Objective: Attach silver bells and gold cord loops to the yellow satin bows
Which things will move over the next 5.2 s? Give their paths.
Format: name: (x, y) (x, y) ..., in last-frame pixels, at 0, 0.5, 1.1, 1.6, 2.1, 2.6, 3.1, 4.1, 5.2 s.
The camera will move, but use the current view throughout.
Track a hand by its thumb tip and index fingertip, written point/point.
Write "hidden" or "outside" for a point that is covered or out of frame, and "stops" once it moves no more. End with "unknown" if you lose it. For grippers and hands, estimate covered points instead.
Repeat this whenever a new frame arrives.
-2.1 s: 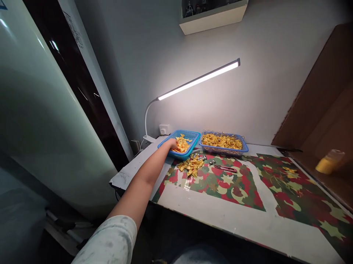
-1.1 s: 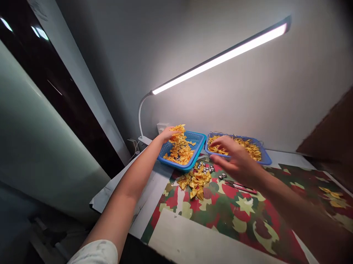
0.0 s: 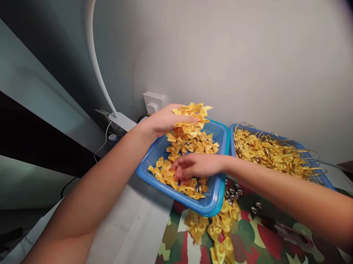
bunch of yellow satin bows: (191, 120) (182, 163) (182, 162) hidden hidden hidden hidden hidden hidden
small bunch of yellow satin bows: hidden hidden hidden hidden hidden hidden hidden (197, 134) (185, 131)
left hand: (199, 121)/(199, 120) (183, 164)/(191, 155) (182, 142)/(188, 131) (185, 141)/(188, 131) (190, 171)/(194, 162) (183, 178)/(192, 168) (184, 178)/(193, 168) unknown
right hand: (178, 173)/(171, 174) (193, 135)/(190, 133) (202, 159)/(197, 139) (190, 183)/(179, 156) (207, 160)/(202, 157) (205, 159)/(199, 155) (195, 156)/(193, 164) (177, 186)/(172, 166) (195, 135)/(188, 134)

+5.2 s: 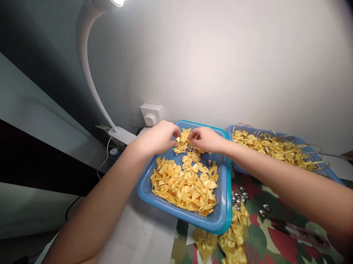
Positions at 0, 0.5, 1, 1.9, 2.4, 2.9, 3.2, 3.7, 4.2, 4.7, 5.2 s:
small bunch of yellow satin bows: (184, 139) (179, 145) (185, 118) hidden hidden hidden hidden hidden hidden hidden hidden
left hand: (174, 142)/(179, 139) (177, 134)/(178, 130) (185, 105)/(194, 115) (177, 151)/(187, 154) (177, 152)/(181, 152) (175, 140)/(179, 141) (176, 143)/(179, 143) (179, 146)/(182, 141) (178, 148)/(182, 142) (178, 143)/(181, 141) (178, 139)/(180, 138)
right hand: (194, 142)/(188, 141) (180, 145)/(176, 138) (186, 119)/(182, 118) (201, 145)/(197, 147) (200, 152)/(195, 152) (197, 145)/(192, 145) (205, 151)/(197, 144) (202, 145)/(192, 141) (200, 140)/(196, 140) (192, 158)/(191, 149) (191, 153)/(188, 154)

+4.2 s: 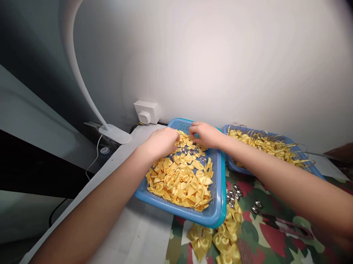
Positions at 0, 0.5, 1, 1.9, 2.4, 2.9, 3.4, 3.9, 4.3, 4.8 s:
handful of silver bells: (191, 153) (189, 151) (186, 150) (183, 153) (179, 155) (180, 162) (237, 183) (235, 194) stops
left hand: (174, 147)/(178, 141) (174, 142)/(177, 140) (174, 138)/(176, 137) (175, 138)/(176, 137) (176, 140)/(176, 138) (175, 139)/(176, 138) (176, 137)/(176, 136) (176, 133)/(176, 132) (174, 134)/(176, 134) (177, 135)/(180, 136)
right hand: (196, 139)/(192, 139) (188, 157)/(187, 148) (187, 152)/(184, 153) (179, 158)/(182, 152) (179, 157)/(176, 154) (188, 170)/(180, 163) (237, 183)/(237, 191) (247, 199)/(236, 196) (177, 153)/(172, 157) (173, 161)/(165, 155)

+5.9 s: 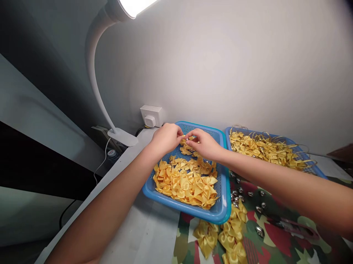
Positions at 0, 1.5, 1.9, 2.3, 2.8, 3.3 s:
left hand: (182, 136)/(183, 138) (177, 169)/(191, 161) (177, 171)/(183, 168) (183, 149)/(181, 150) (183, 154)/(186, 148) (180, 163)/(187, 155)
right hand: (187, 141)/(185, 141) (262, 212)/(255, 214) (256, 207)/(245, 200) (206, 151)/(202, 152) (203, 147)/(200, 147) (205, 152)/(201, 154)

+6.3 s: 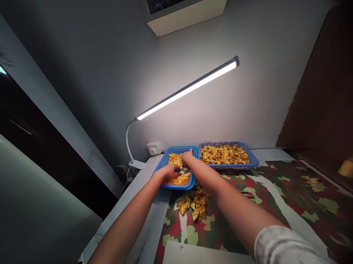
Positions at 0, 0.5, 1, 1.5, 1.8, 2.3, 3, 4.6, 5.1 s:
left hand: (180, 174)/(180, 170) (178, 167)/(178, 162) (178, 162)/(178, 158) (178, 161)/(177, 159) (178, 162)/(177, 159) (179, 164)/(178, 161) (212, 195)/(215, 187) (208, 200)/(206, 190) (210, 201)/(208, 191)
right hand: (179, 162)/(180, 159) (182, 156)/(183, 153) (182, 156)/(183, 154) (177, 161)/(178, 158) (178, 163)/(179, 161) (178, 157)/(178, 152) (216, 185)/(214, 176) (221, 181)/(221, 174) (221, 182)/(221, 174)

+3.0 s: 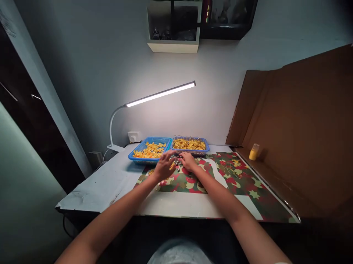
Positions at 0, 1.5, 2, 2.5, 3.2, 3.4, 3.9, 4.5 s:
left hand: (174, 163)/(178, 159) (172, 169)/(172, 164) (173, 170)/(173, 164) (183, 157)/(181, 153) (187, 174)/(188, 170) (186, 178)/(188, 177) (180, 171)/(182, 171) (181, 171)/(181, 172)
right hand: (179, 160)/(179, 156) (184, 161)/(185, 157) (184, 161)/(185, 156) (186, 157)/(187, 154) (195, 154)/(197, 150) (203, 152)/(205, 149) (204, 152)/(206, 150) (206, 152)/(208, 151)

